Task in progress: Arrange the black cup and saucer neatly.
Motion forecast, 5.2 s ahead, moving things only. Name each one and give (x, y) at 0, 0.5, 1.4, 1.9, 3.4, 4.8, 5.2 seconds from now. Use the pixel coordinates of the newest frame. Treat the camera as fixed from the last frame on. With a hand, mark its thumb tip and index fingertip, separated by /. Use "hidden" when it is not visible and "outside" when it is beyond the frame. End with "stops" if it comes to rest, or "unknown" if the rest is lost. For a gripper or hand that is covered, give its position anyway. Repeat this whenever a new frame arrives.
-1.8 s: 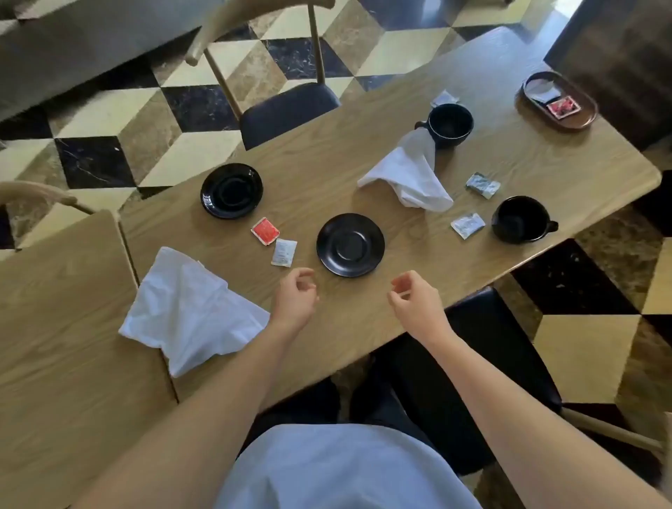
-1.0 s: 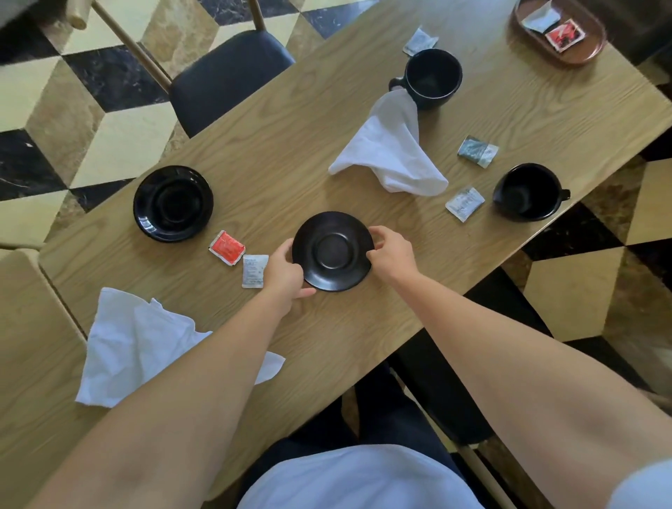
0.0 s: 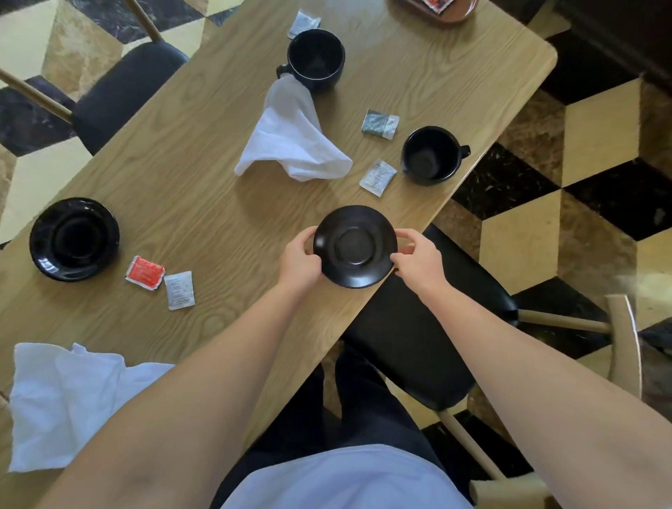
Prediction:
matte black saucer: (355, 246) (368, 233) (361, 234) (361, 234) (361, 234) (367, 234) (369, 236)
glossy black saucer: (74, 239) (74, 239) (74, 239) (74, 239) (177, 99) stops
left hand: (313, 265)/(320, 229) (325, 246)/(333, 215) (198, 266)/(198, 262) (69, 278)/(63, 283) (154, 128)/(147, 116) (329, 252)/(327, 255) (332, 253)/(329, 251)
right hand: (393, 257)/(390, 233) (405, 248)/(402, 223) (263, 234)/(271, 219) (126, 221)/(132, 210) (217, 93)/(219, 91) (399, 227)/(408, 212) (407, 232)/(403, 217)

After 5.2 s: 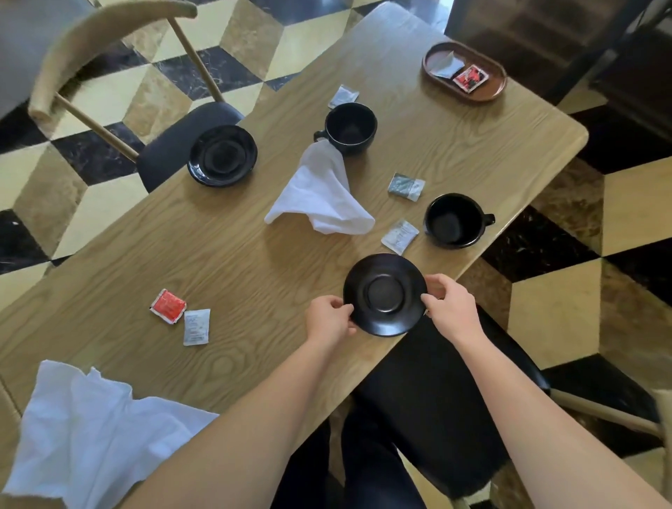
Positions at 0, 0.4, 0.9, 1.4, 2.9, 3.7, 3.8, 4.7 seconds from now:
matte black saucer: (385, 294) (384, 298) (380, 294) (383, 297) (375, 307) stops
glossy black saucer: (223, 155) (223, 155) (223, 155) (221, 157) (213, 179) stops
black cup: (455, 220) (455, 220) (455, 220) (455, 220) (455, 220) (437, 228) (428, 234) (379, 302)
left hand: (347, 307)/(344, 304) (331, 290)/(332, 304) (219, 185)/(219, 194) (222, 188)/(222, 189) (259, 230)/(262, 235) (419, 221)/(412, 207) (400, 234)/(403, 219) (351, 307)/(351, 291)
right hand: (425, 294)/(422, 278) (425, 288)/(431, 275) (395, 264)/(401, 250) (405, 271)/(402, 263) (420, 254)/(431, 261) (441, 248)/(440, 244) (433, 254)/(435, 250) (387, 321)/(388, 314)

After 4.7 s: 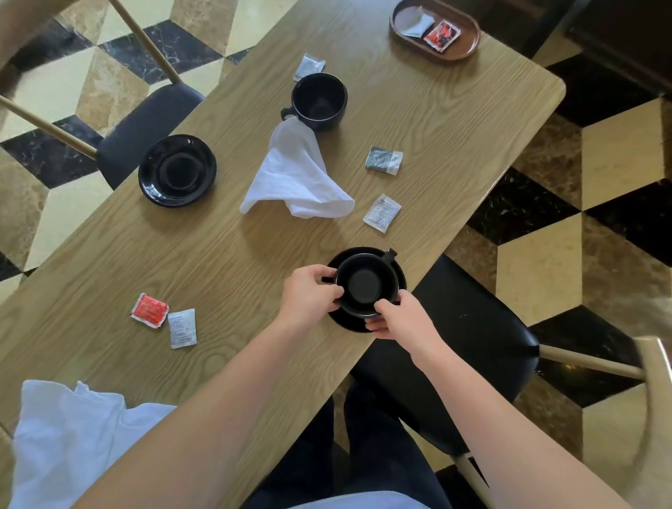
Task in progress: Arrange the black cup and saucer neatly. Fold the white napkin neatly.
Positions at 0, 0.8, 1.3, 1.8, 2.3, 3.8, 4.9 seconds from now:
black cup: (318, 101) (318, 101) (318, 101) (319, 101) (242, 70) (164, 158) (163, 158)
left hand: (338, 292)/(337, 275) (340, 287)/(345, 277) (277, 140)/(284, 138) (272, 117)/(288, 116) (213, 103)/(214, 103) (146, 197)/(152, 197) (192, 391)/(200, 391)
right hand: (376, 302)/(377, 294) (381, 295)/(381, 288) (368, 144)/(370, 150) (331, 116)/(339, 106) (266, 86)/(261, 74) (177, 158)/(189, 155) (244, 367)/(244, 368)

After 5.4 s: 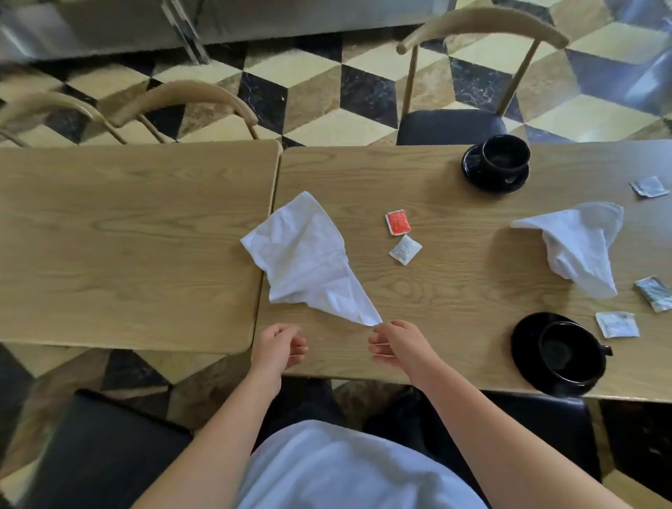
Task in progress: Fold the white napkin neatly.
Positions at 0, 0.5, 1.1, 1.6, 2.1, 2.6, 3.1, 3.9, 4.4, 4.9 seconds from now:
white cloth napkin: (307, 259) (290, 251) (292, 279) (320, 228) (370, 216) (335, 144) (340, 232) (344, 282) (349, 255) (356, 242)
left hand: (295, 331)/(298, 333) (284, 293)/(278, 291) (294, 306)/(287, 309) (330, 207)/(351, 141) (311, 110)/(269, 105) (203, 73)/(220, 86) (225, 276)/(246, 264) (254, 346)/(257, 346) (272, 233)/(269, 238) (286, 199)/(286, 205)
right hand: (377, 331)/(373, 333) (327, 285)/(351, 261) (336, 264)/(337, 272) (307, 130)/(302, 139) (407, 180)/(428, 175) (491, 48)/(489, 59) (450, 295)/(445, 290) (420, 381)/(421, 381) (441, 276)/(444, 278) (445, 235)/(439, 234)

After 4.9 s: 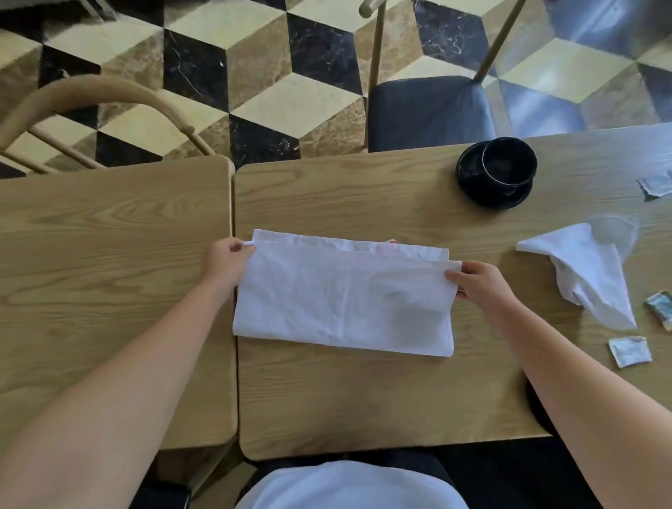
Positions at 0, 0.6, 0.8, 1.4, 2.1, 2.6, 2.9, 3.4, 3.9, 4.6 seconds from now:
white cloth napkin: (345, 294) (346, 292) (346, 291) (351, 291) (347, 290) (328, 318) (304, 296) (264, 175) (283, 302) (296, 377)
left hand: (251, 248)/(252, 256) (257, 237)/(257, 240) (256, 238)/(256, 242) (249, 295)/(246, 297) (383, 332)/(384, 335) (365, 367)/(368, 359) (323, 334)/(331, 334) (158, 133)/(163, 118) (234, 357)/(239, 335) (246, 459)/(249, 430)
right hand: (448, 275)/(441, 273) (446, 260)/(440, 260) (445, 259)/(439, 258) (439, 255)/(452, 240) (424, 267)/(432, 260) (384, 288)/(391, 289) (370, 226)/(371, 233) (330, 78)/(330, 82) (356, 327)/(351, 325) (359, 460)/(357, 441)

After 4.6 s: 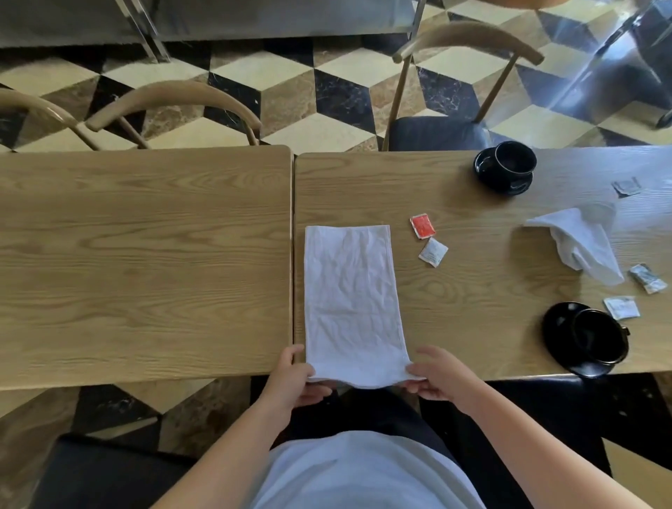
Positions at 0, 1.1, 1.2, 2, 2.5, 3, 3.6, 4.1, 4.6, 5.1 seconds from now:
white cloth napkin: (353, 306) (350, 267) (350, 266) (349, 269) (342, 274) (336, 275) (353, 252) (352, 222) (371, 219) (367, 296)
left hand: (308, 373)/(308, 353) (307, 237)/(311, 241) (306, 235)/(310, 239) (309, 307)/(301, 315) (327, 303)/(326, 307) (347, 319)/(342, 319) (330, 224)/(337, 231) (326, 271)/(330, 264) (315, 232)/(326, 222) (334, 332)/(339, 333)
right hand: (410, 371)/(408, 356) (387, 236)/(398, 237) (386, 234)/(397, 236) (394, 299)/(403, 315) (367, 327)/(370, 333) (401, 281)/(392, 261) (350, 220)/(354, 230) (380, 219)/(375, 221) (407, 212)/(406, 214) (418, 328)/(415, 329)

